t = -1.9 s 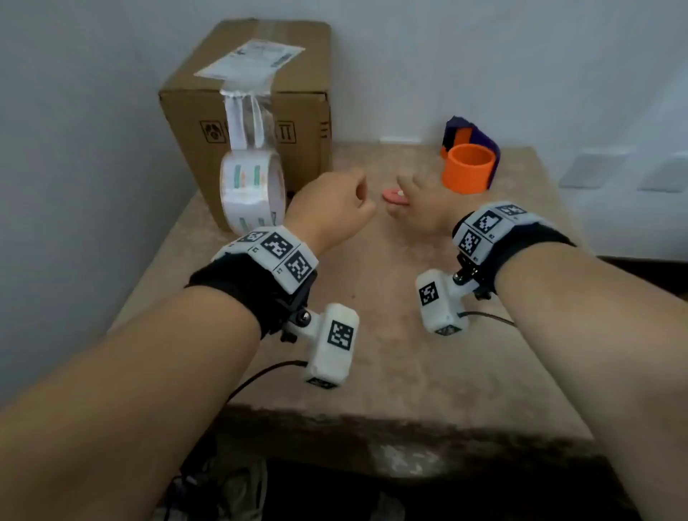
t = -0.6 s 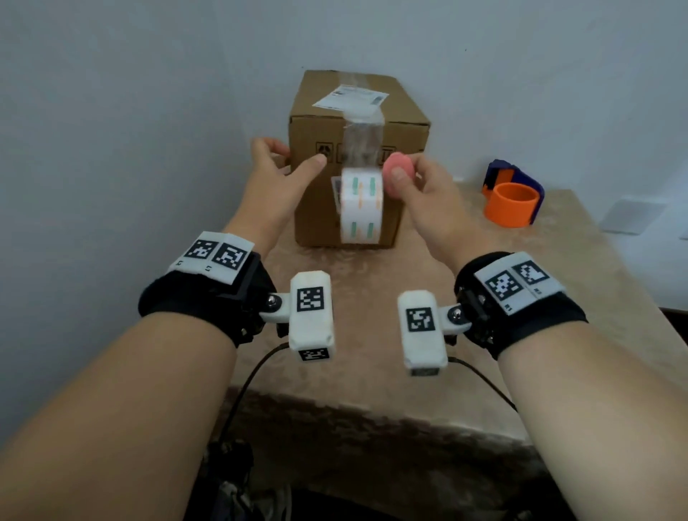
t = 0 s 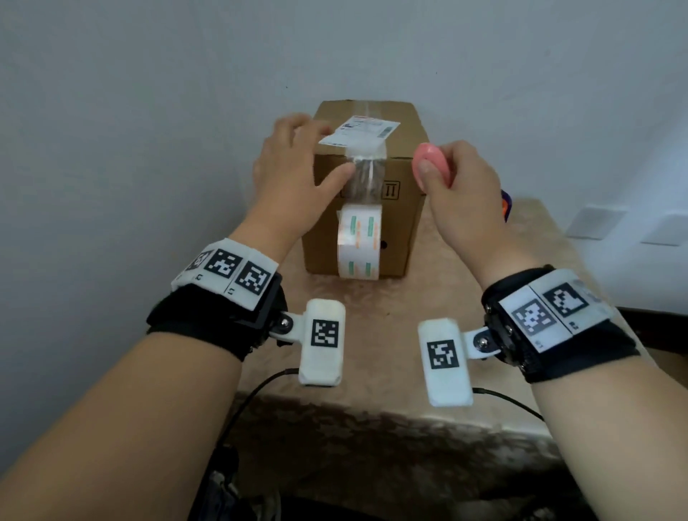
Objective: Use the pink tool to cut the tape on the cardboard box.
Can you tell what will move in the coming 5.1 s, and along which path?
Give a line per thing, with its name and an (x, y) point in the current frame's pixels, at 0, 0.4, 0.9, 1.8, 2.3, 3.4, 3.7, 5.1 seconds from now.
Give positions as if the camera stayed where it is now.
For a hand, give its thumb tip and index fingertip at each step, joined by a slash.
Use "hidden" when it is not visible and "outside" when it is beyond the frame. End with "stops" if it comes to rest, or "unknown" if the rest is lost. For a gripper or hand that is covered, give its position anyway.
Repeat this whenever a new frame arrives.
roll of clear packing tape: (359, 242) (359, 242) (364, 244) (359, 259) (365, 257) (363, 264) (362, 262) (370, 281)
small pink oval cutter: (431, 167) (424, 237) (402, 252) (400, 256) (397, 227) (377, 202) (374, 211) (441, 238)
left hand: (347, 161)/(328, 128) (377, 161)/(375, 142) (381, 176)/(377, 148) (379, 203)/(375, 151) (353, 174)/(348, 151) (359, 223)/(363, 230) (362, 221)/(364, 234) (382, 240)/(384, 243)
right hand: (428, 154)/(430, 155) (389, 196)/(383, 232) (356, 231)/(369, 247) (369, 215)/(373, 257) (401, 233)/(393, 208) (370, 201)/(368, 191) (364, 209)/(363, 206) (436, 235)/(436, 222)

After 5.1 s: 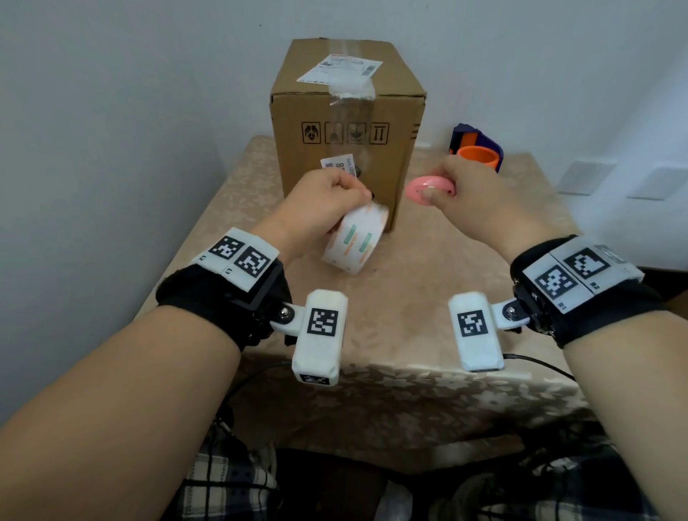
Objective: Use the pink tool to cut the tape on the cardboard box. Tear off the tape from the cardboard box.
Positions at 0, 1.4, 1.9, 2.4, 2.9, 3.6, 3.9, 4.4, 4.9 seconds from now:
brown cardboard box: (346, 133) (346, 133) (346, 133) (346, 133) (346, 133) (346, 133) (346, 133) (346, 133) (316, 121)
roll of clear packing tape: (356, 236) (418, 234) stops
left hand: (368, 192)/(370, 196) (330, 100)/(312, 74) (345, 113)/(322, 99) (345, 164)/(317, 96) (354, 110)/(344, 90) (362, 104)/(339, 109) (363, 112)/(344, 107) (354, 183)/(348, 101) (297, 123)/(280, 80)
right hand: (425, 187)/(425, 173) (368, 133)/(382, 78) (352, 122)/(361, 100) (349, 165)/(368, 99) (367, 166)/(376, 96) (371, 153)/(374, 93) (371, 148)/(375, 90) (370, 158)/(372, 99) (353, 133)/(353, 82)

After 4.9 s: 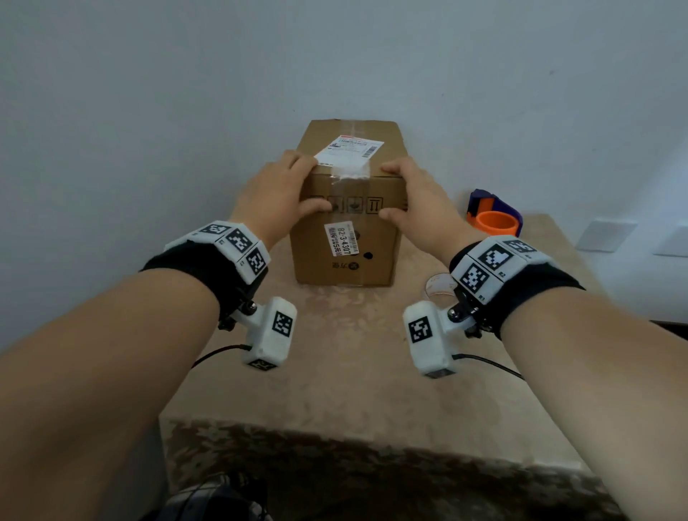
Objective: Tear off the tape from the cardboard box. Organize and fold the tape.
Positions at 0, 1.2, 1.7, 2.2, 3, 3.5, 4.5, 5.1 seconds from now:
brown cardboard box: (349, 202) (316, 193) stops
roll of clear packing tape: (442, 290) (442, 290) (452, 298) (421, 283) (430, 277) (431, 268) (413, 279) (419, 282)
left hand: (331, 202)/(316, 165) (452, 252)/(446, 235) (461, 307)/(449, 306) (422, 283)/(424, 281) (445, 267)/(442, 272) (442, 258)/(427, 263) (427, 268)/(428, 254) (425, 274)/(434, 256)
right hand: (383, 210)/(382, 167) (502, 255)/(481, 228) (498, 302)/(490, 274) (431, 292)/(446, 250) (455, 251)/(454, 252) (458, 253)/(459, 257) (453, 244)/(449, 245) (457, 255)/(444, 249)

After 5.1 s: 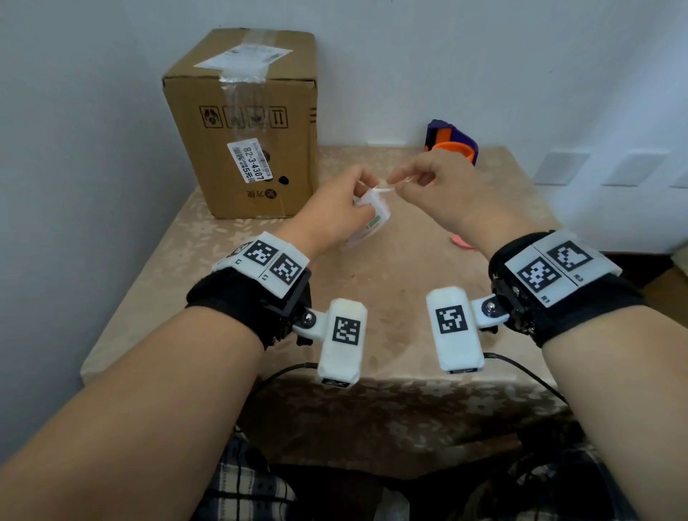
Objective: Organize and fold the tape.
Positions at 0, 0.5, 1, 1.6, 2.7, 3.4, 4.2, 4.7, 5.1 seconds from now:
roll of clear packing tape: (368, 217) (364, 220) (359, 230) (364, 228) (367, 223) (367, 208) (372, 206) (403, 164) (386, 163)
left hand: (370, 205)/(380, 186) (366, 207)/(381, 188) (380, 194)/(383, 199) (380, 192)/(380, 194) (379, 188)/(372, 185) (381, 210)/(370, 187) (387, 200)/(380, 185) (402, 162)/(414, 139) (375, 161)/(381, 155)
right hand: (402, 181)/(389, 176) (393, 200)/(393, 190) (402, 176)/(392, 182) (404, 166)/(387, 168) (385, 180)/(380, 177) (395, 183)/(389, 184) (392, 192)/(387, 194) (437, 149)/(433, 149) (456, 157)/(440, 157)

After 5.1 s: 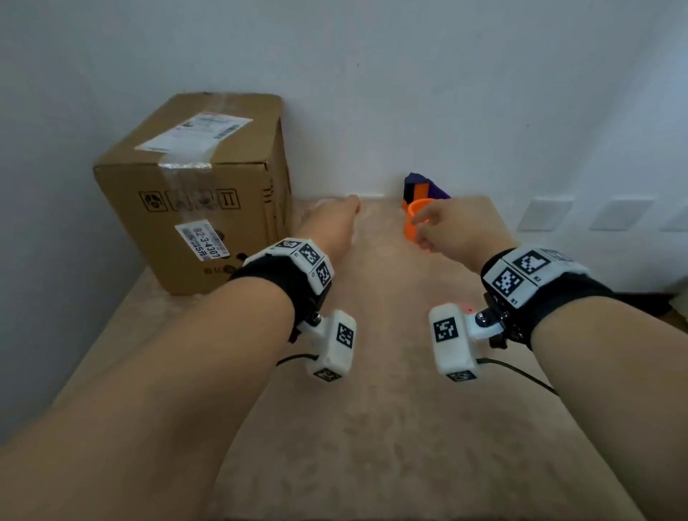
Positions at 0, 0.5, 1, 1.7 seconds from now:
roll of clear packing tape: (355, 233) (339, 227) (326, 223) (326, 223)
small pink oval cutter: (468, 308) (468, 308) (436, 312) (383, 241)
left hand: (346, 226)/(352, 218) (345, 228)/(351, 214) (335, 256)/(341, 236) (335, 245)/(341, 241)
right hand: (429, 226)/(414, 223) (432, 255)/(434, 258) (428, 305)/(444, 304) (386, 245)/(397, 247)

